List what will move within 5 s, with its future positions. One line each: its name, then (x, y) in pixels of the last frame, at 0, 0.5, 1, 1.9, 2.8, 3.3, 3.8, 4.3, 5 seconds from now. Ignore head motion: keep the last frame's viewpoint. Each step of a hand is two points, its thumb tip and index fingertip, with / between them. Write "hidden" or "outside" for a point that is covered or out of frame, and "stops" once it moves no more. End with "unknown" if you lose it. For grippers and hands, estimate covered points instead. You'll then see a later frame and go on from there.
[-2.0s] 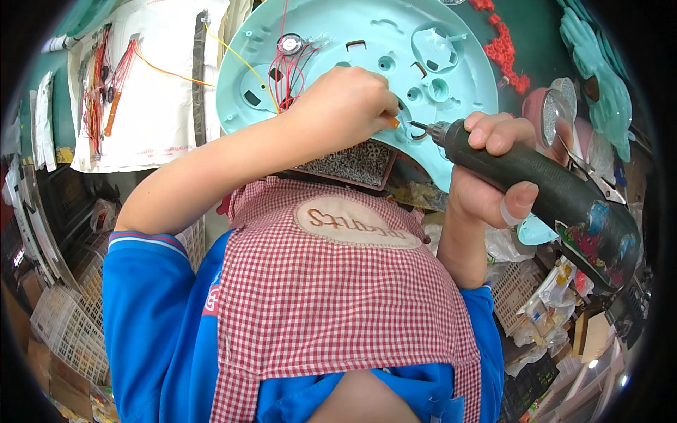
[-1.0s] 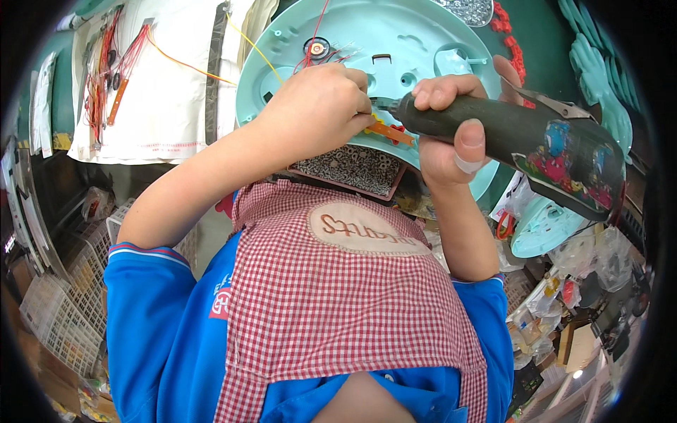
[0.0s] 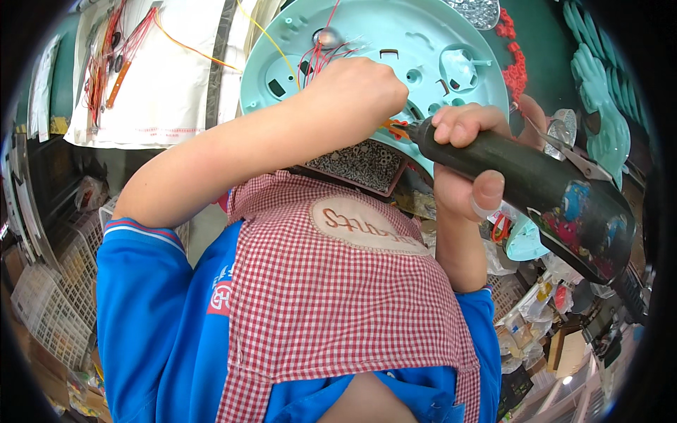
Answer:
black electric screwdriver: (529, 185) (465, 219) (517, 232) (499, 151) (586, 76) (568, 205) (563, 199) (560, 196) (558, 194)
wire harness with orange board and speaker: (317, 59) (322, 57) (320, 83) (335, 52) (331, 75) (327, 95) (328, 77) (326, 93) (327, 97)
left hand: (371, 110)/(368, 106) (367, 125)/(371, 114) (367, 176)/(368, 163) (352, 137)/(360, 109) (330, 39)/(344, 28) (330, 68)/(339, 46) (339, 45)/(350, 37) (342, 50)/(363, 42) (351, 61)/(370, 51)
right hand: (498, 186)/(525, 87) (423, 239)/(464, 126) (530, 313)/(575, 163) (456, 163)/(487, 44) unknown

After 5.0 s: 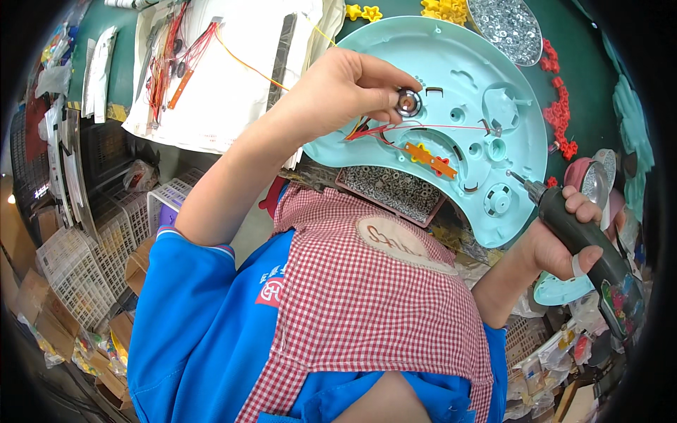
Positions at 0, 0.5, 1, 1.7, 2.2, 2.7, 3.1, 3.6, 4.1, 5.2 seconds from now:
black electric screwdriver: (584, 241) (583, 245) (584, 256) (572, 250) (563, 249) (549, 247) (547, 245) (549, 235) (546, 233) (528, 214)
wire harness with orange board and speaker: (374, 129) (375, 108) (375, 103) (376, 98) (390, 83) stops
left hand: (397, 97)/(416, 87) (373, 66)/(371, 59) (379, 68)/(382, 53) (458, 179)/(467, 165) (423, 150)/(430, 143) (412, 150)/(416, 139) (408, 175)/(415, 148) (408, 174)/(417, 150) (393, 172)/(406, 135) (404, 172)/(413, 142)
right hand: (591, 265)/(603, 209) (589, 268)/(585, 218) (588, 270)/(611, 225) (576, 314)/(617, 215) (560, 295)/(600, 196) (530, 251)/(569, 162) (526, 260)/(568, 165) (567, 333)/(604, 196) (523, 280)/(566, 165) (519, 283)/(547, 132)

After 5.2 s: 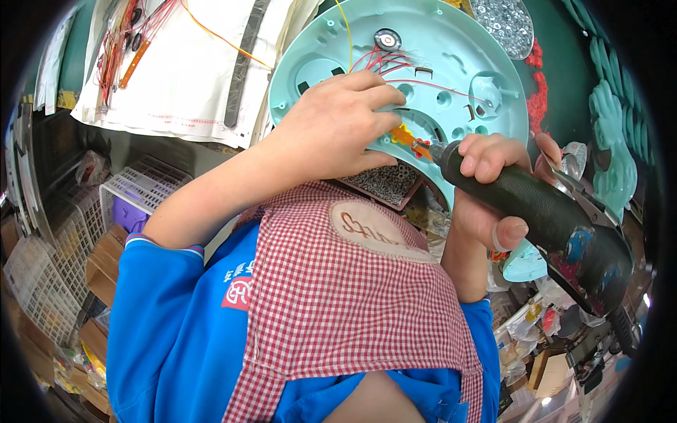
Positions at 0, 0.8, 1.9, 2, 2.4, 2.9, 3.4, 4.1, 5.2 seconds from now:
black electric screwdriver: (540, 211) (537, 191) (529, 193) (531, 189) (565, 234) (562, 215) (570, 209) (570, 209) (572, 215)
wire harness with orange board and speaker: (377, 63) (376, 63) (374, 61) (376, 61) (379, 72) (451, 90) (555, 310) (508, 204) hidden
wire harness with orange board and speaker: (154, 21) (154, 21) (154, 21) (154, 21) (154, 21) (154, 21) (154, 21) (154, 21) (346, 9)
left hand: (383, 154)/(396, 123) (383, 153)/(391, 122) (384, 125)/(386, 115) (385, 127)/(385, 116) (378, 56)/(387, 42) unknown
right hand: (520, 273)/(544, 128) (513, 266)/(535, 97) (491, 257)/(522, 106) (508, 255)/(537, 100) (578, 290)/(607, 210) (569, 231)/(581, 203) (601, 307)/(614, 281) (521, 209)/(535, 204) (596, 274)/(595, 182)

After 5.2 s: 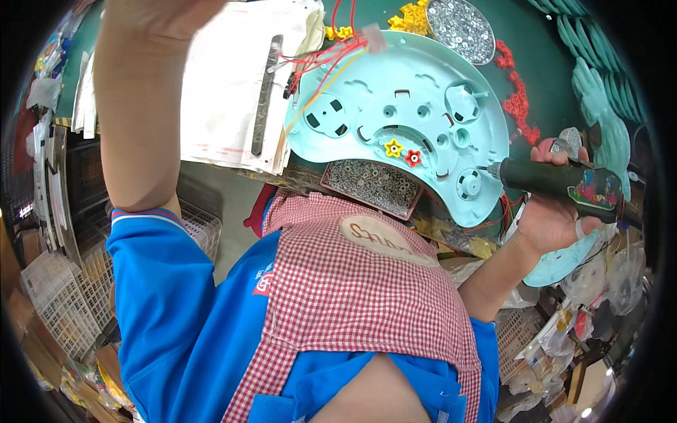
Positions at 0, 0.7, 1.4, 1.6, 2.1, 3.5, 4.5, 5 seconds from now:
black electric screwdriver: (559, 182) (514, 185) (522, 184) (533, 195) (530, 197) (503, 145) (497, 177) (460, 99)
wire harness with orange board and speaker: (323, 55) (323, 107) (337, 117) (342, 116) (337, 111) (363, 94) (350, 107) (354, 106)
right hand: (601, 229)/(579, 149) (508, 208)/(504, 123) (549, 255)/(548, 137) (558, 267)/(562, 146) (550, 257)/(556, 150) (515, 172)/(503, 83) (471, 211)/(480, 113) (459, 113)/(444, 34)

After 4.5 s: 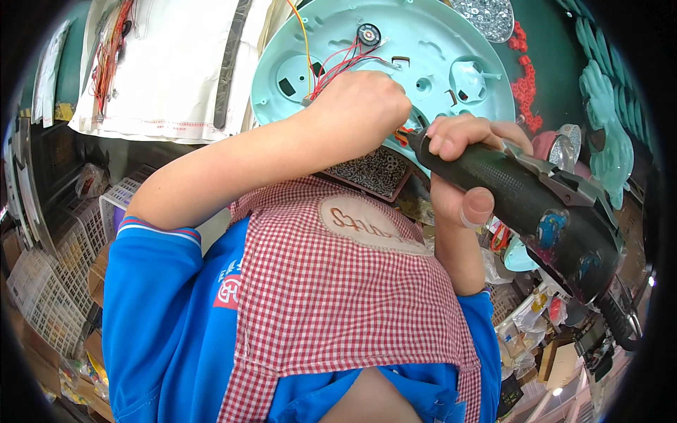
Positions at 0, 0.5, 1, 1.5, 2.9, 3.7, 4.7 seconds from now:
black electric screwdriver: (520, 199) (509, 103) (526, 126) (544, 184) (536, 170) (560, 215) (567, 225)
wire harness with orange board and speaker: (334, 70) (339, 70) (360, 54) (351, 56) (358, 57) (326, 75) (433, 116)
left hand: (380, 119)/(372, 118) (318, 81)/(323, 71) (354, 99)/(355, 84) (368, 123)/(371, 112) (359, 142)/(367, 111) (410, 149)/(409, 136) (446, 114)/(452, 100)
right hand: (482, 232)/(503, 105) (501, 119)/(481, 3) (580, 220)/(561, 44) (566, 283)/(588, 103) (548, 244)/(546, 97) (558, 290)/(588, 168) (570, 278)/(603, 202)

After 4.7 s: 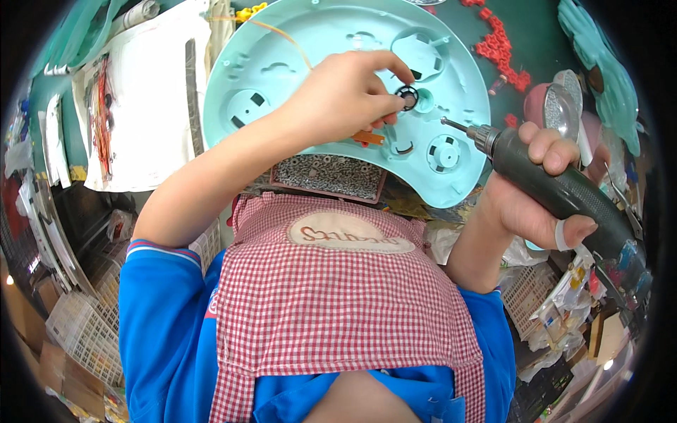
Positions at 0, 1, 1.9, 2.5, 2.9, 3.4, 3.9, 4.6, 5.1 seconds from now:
black electric screwdriver: (566, 192) (567, 156) (568, 175) (567, 173) (560, 141) (593, 206) (554, 160) stops
wire harness with orange board and speaker: (391, 106) (421, 99) (388, 54) (378, 54) (388, 82) (378, 90) (374, 85) (357, 99) (351, 105)
left hand: (401, 100)/(407, 83) (429, 89)/(427, 76) (404, 113)/(419, 97) (408, 108)/(422, 98) (375, 75)/(376, 61) (358, 71)/(349, 62) (351, 79)/(340, 74) (335, 102)/(323, 84) (334, 149)/(312, 88)
right hand: (584, 259)/(609, 150) (568, 190)/(563, 81) (570, 258)/(588, 99) (561, 244)/(572, 82) (534, 148)/(525, 43) (607, 220)/(592, 167) (428, 62)/(395, 41) (360, 91)/(338, 80) (352, 89)/(338, 85)

